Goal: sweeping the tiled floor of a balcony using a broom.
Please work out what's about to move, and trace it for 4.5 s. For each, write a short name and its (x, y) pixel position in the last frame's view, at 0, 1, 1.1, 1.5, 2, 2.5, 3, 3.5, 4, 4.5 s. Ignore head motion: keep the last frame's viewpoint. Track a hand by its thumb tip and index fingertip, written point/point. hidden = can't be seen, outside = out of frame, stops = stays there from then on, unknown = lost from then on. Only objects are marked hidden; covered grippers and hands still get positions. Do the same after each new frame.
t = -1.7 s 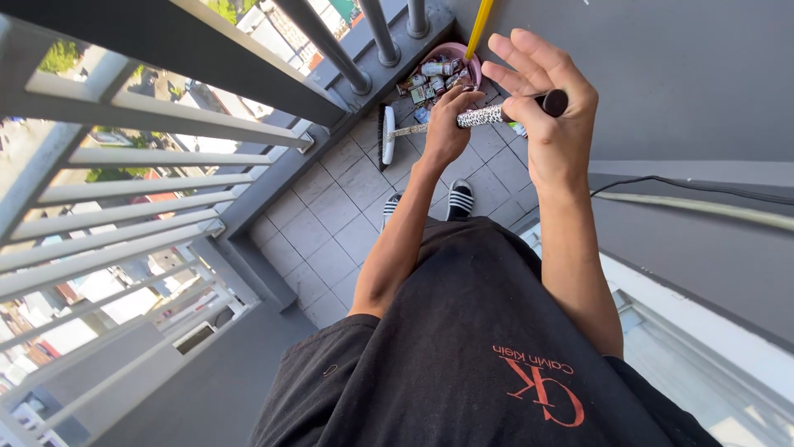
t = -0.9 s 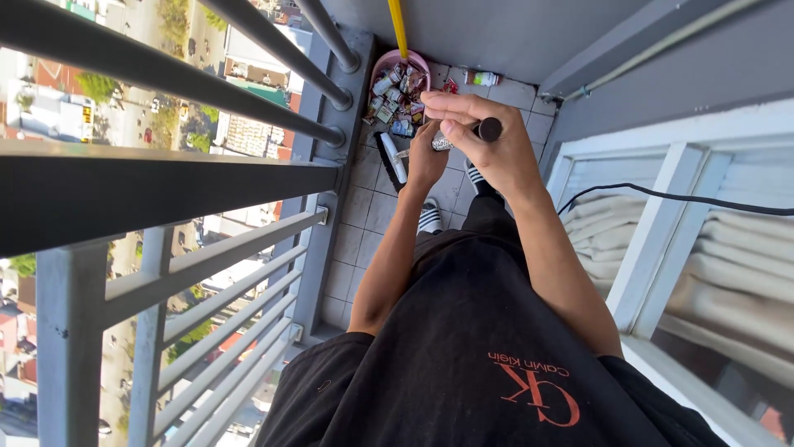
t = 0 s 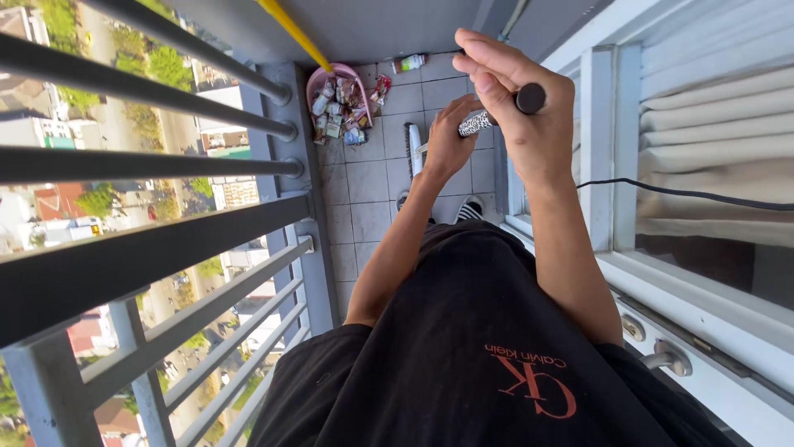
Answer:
broom with patterned handle: (473, 123) (546, 130) (539, 129) (542, 132) (604, 135) (552, 153) (579, 160) (518, 162) (497, 172) (470, 189)
left hand: (472, 132)/(483, 102) (546, 130)/(549, 116) (529, 133)/(539, 113) (516, 138)/(535, 116) (581, 134)/(578, 131) (525, 152)/(540, 123) (563, 149)/(574, 125) (514, 157)/(522, 130) (484, 167)/(498, 141) (487, 174)/(489, 156)
right hand: (478, 74)/(471, 45) (579, 100)/(573, 88) (578, 99)/(573, 85) (604, 101)/(605, 80) (602, 121)/(599, 108) (603, 130)/(606, 106) (634, 139)/(644, 110) (554, 138)/(557, 113) (535, 152)/(539, 130) (465, 179)/(463, 161)

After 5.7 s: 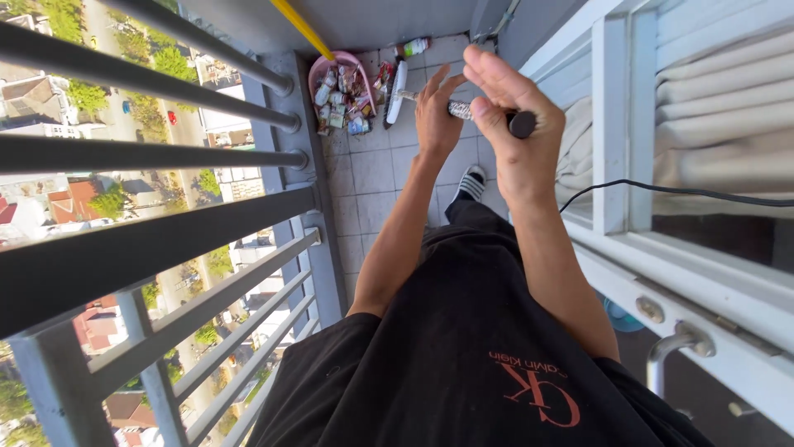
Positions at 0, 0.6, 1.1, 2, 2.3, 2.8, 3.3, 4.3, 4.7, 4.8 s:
broom with patterned handle: (460, 110) (494, 43) (488, 19) (471, 18) (484, 10) (484, 2) (504, 5) (510, 10) (517, 5) (520, 4)
small white and green bottle: (413, 47) (413, 47) (413, 47) (413, 47) (413, 47) (413, 47) outside outside (436, 39) (436, 39)
red snack wrapper: (383, 76) (390, 59) (404, 28) (414, 45) (417, 50) (435, 77) stops
left hand: (458, 108)/(466, 76) (480, 54)/(483, 21) (473, 52)/(488, 9) (459, 49)/(475, 19) (471, 47)/(491, 13) (467, 37)/(485, 0) (486, 41)/(509, 9) (501, 46)/(523, 17) (502, 38)/(523, 11) (503, 34)/(523, 6)
right hand: (474, 103)/(484, 61) (528, 9)/outside outside outside outside outside outside outside outside outside

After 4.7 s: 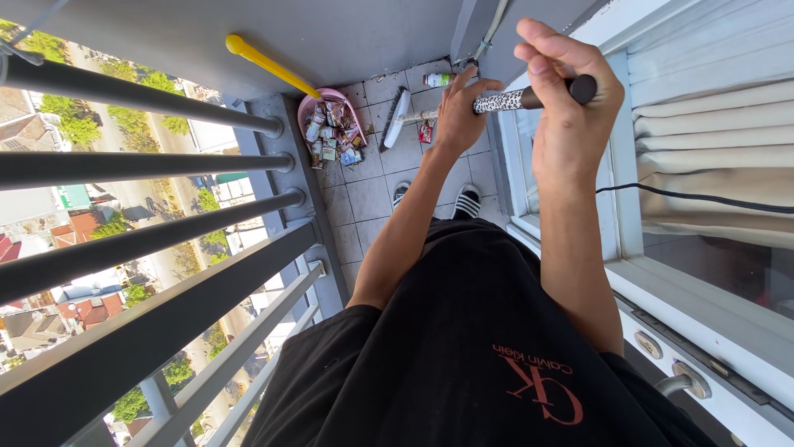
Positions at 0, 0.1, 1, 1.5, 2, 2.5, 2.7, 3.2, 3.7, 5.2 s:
broom with patterned handle: (495, 102) (497, 100) (521, 110) (490, 101) (470, 110) (430, 103) (430, 109) (416, 102) (405, 113) (391, 109)
left hand: (483, 109)/(502, 85) (485, 104)/(501, 80) (511, 120)/(527, 96) (484, 104)/(494, 77) (469, 115)/(481, 94) (439, 106)/(446, 88) (443, 113)/(450, 94) (434, 104)/(440, 86) (429, 112)/(425, 89) (404, 119)/(403, 74)
right hand: (534, 60)/(538, 44) (539, 64)/(545, 48) (556, 70)/(556, 61) (520, 85)/(520, 73) (491, 93)/(486, 83) (437, 101)/(432, 91) (431, 103)/(427, 89) (411, 99)/(406, 89) (392, 109)/(385, 94) (381, 115)/(365, 81)

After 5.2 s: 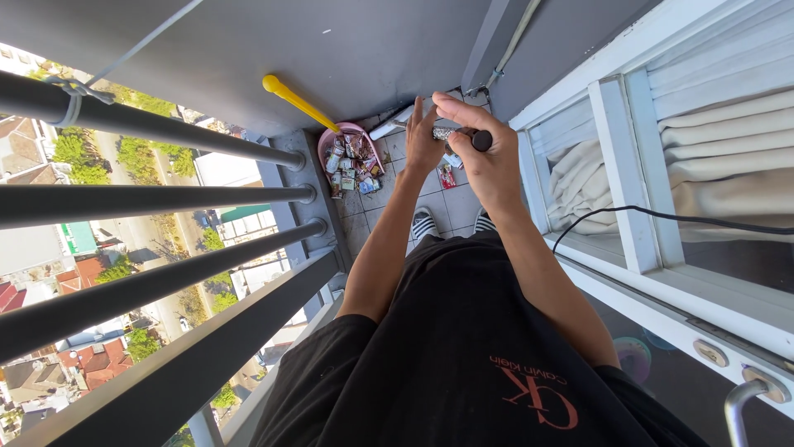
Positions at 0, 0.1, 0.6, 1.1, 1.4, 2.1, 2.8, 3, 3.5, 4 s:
broom with patterned handle: (443, 134) (446, 137) (453, 135) (437, 141) (452, 135) (454, 137) (478, 135) (498, 136) (533, 131) (534, 142)
left hand: (443, 144)/(442, 103) (447, 142)/(445, 105) (455, 138)/(462, 102) (454, 139)/(445, 103) (466, 136)/(464, 105) (453, 143)/(459, 110) (463, 138)/(465, 95) (482, 141)/(471, 96) (504, 142)/(503, 87) (509, 151)/(506, 110)
right hand: (454, 137)/(441, 105) (453, 138)/(441, 104) (463, 133)/(454, 102) (441, 143)/(425, 126) (459, 135)/(443, 113) (467, 139)/(460, 91) (508, 144)/(495, 135) (530, 142)/(519, 129) (581, 131)/(574, 105) (577, 115)/(576, 79)

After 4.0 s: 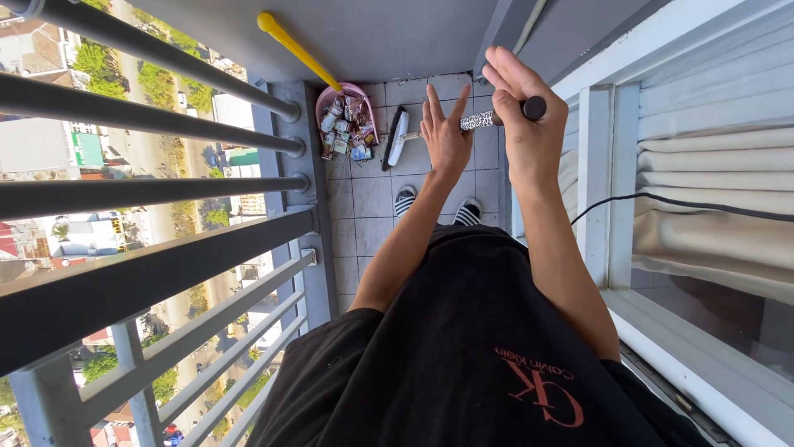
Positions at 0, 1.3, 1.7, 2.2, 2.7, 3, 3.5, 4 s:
broom with patterned handle: (476, 120) (498, 158) (488, 162) (482, 172) (472, 175) (461, 194) (451, 207) (481, 206)
left hand: (467, 131)/(466, 86) (480, 161)/(497, 128) (469, 165)/(484, 134) (469, 172)/(484, 146) (479, 170)/(485, 147) (471, 184)/(482, 169) (454, 196)/(470, 179) (495, 180)/(500, 166)
right hand: (497, 91)/(502, 52) (531, 153)/(528, 128) (518, 163)/(512, 147) (513, 168)/(508, 147) (478, 191)/(477, 177) (459, 206)/(457, 196) (459, 228)/(449, 205) (491, 242)/(482, 222)

